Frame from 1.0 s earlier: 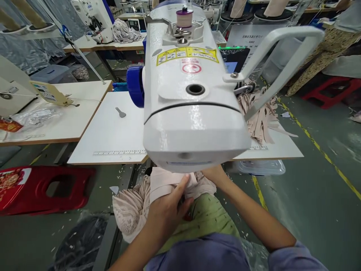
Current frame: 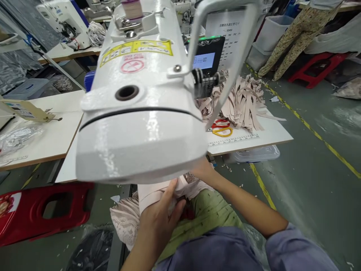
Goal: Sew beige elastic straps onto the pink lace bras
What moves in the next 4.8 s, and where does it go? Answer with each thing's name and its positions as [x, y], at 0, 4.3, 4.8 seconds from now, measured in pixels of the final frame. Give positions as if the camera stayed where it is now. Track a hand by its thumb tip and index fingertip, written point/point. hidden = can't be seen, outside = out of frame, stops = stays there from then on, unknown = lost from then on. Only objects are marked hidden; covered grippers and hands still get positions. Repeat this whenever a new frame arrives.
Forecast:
pink lace bra: [166, 191] [208, 218] [202, 225]
left hand: [179, 200]/[175, 178] [199, 199]/[198, 200] [200, 199]/[202, 190]

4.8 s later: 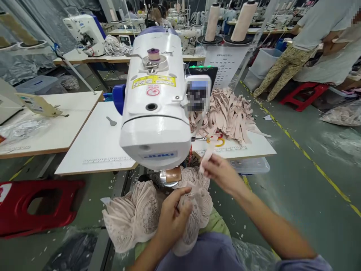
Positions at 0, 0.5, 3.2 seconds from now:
pink lace bra: [189, 222] [186, 197] [176, 203]
beige elastic strap: [206, 160] [190, 175] hidden
left hand: [190, 199]/[193, 191] [185, 190]/[186, 189] [170, 182]/[177, 179]
right hand: [201, 163]/[202, 162] [187, 180]/[185, 178] [174, 158]/[175, 160]

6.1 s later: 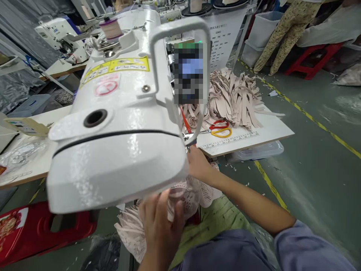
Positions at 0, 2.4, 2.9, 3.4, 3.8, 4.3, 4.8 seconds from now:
pink lace bra: [189, 196] [204, 196] [202, 203] [207, 217] [202, 235] [206, 230] [198, 241]
beige elastic strap: hidden [243, 165] [256, 163] [206, 198] [203, 212] [210, 207] [199, 230]
left hand: [175, 199]/[170, 185] [167, 199]/[170, 204] unknown

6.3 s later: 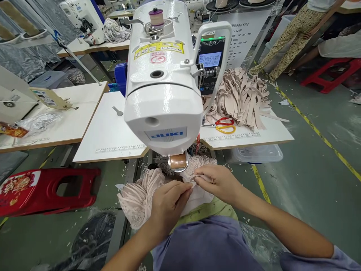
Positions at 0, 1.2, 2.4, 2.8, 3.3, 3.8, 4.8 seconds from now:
pink lace bra: [195, 196] [192, 185] [190, 183] [195, 178] [196, 177] [195, 177] [197, 209]
beige elastic strap: [193, 179] [185, 164] [187, 165] hidden hidden hidden [191, 179]
left hand: [188, 188]/[193, 187] [176, 174]/[181, 170] [173, 173]/[180, 165] [175, 172]/[180, 164] [175, 173]/[180, 166] [172, 172]/[178, 163] [180, 184]/[183, 190]
right hand: [196, 177]/[196, 183] [187, 164]/[188, 170] [191, 164]/[183, 157] [188, 156]/[179, 153] [186, 154]/[179, 158] [187, 155]/[177, 151] [192, 200]/[201, 210]

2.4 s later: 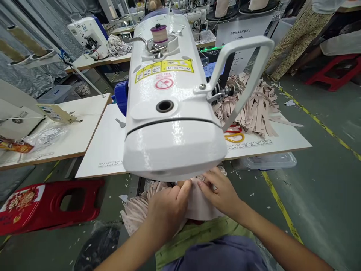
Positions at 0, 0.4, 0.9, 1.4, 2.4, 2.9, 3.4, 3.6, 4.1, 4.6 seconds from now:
pink lace bra: [200, 203] [206, 197] [207, 196] [206, 196] [211, 238] [169, 222] [186, 214] [188, 219] [199, 209] [208, 206]
beige elastic strap: [196, 181] hidden hidden hidden [202, 199] [169, 194] [179, 197] [177, 189] hidden hidden
red and yellow scissors: [233, 134] [233, 134] [233, 134] [233, 134] [233, 134] [233, 134] [233, 134] [233, 134] [233, 134] [232, 147]
left hand: [181, 191]/[188, 182] [182, 190]/[188, 180] [182, 191]/[187, 182] [179, 190]/[185, 179] [190, 207]/[193, 211] [154, 203]/[157, 203] [177, 198]/[181, 205] [177, 200]/[183, 203] [181, 195]/[180, 211] [184, 189]/[187, 194]
right hand: [200, 180]/[191, 172] [196, 171]/[186, 167] [193, 168]/[186, 173] [195, 170]/[184, 165] [205, 229]/[215, 238] [172, 191]/[173, 188] [186, 204]/[182, 198] [183, 199]/[176, 192] [197, 183]/[191, 182] [232, 143]/[228, 140]

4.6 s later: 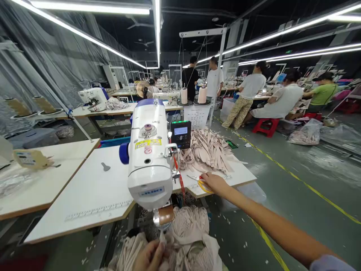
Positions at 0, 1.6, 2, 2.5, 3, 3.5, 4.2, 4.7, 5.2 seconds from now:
pink lace bra: [189, 254] [168, 267] [176, 264] [183, 252] [189, 260] [184, 227] [184, 228] [184, 227] [181, 228]
red and yellow scissors: [202, 183] [178, 264] [200, 242] [198, 175] [198, 175] [198, 175] [198, 175] [198, 175] hidden
left hand: [164, 233]/[168, 244] [160, 241]/[163, 259] [152, 244]/[158, 243] [153, 244]/[154, 251] [177, 230]/[179, 251] [167, 224]/[168, 220] [165, 220]/[165, 216] [164, 219]/[164, 219] [159, 223]/[162, 219]
right hand: [206, 180]/[204, 177] [191, 269]/[183, 253] [207, 237]/[202, 226] [188, 204]/[188, 199] [185, 220]/[177, 223] [173, 199]/[173, 200] [171, 193]/[170, 197] [170, 195]/[167, 197] [175, 198]/[175, 202]

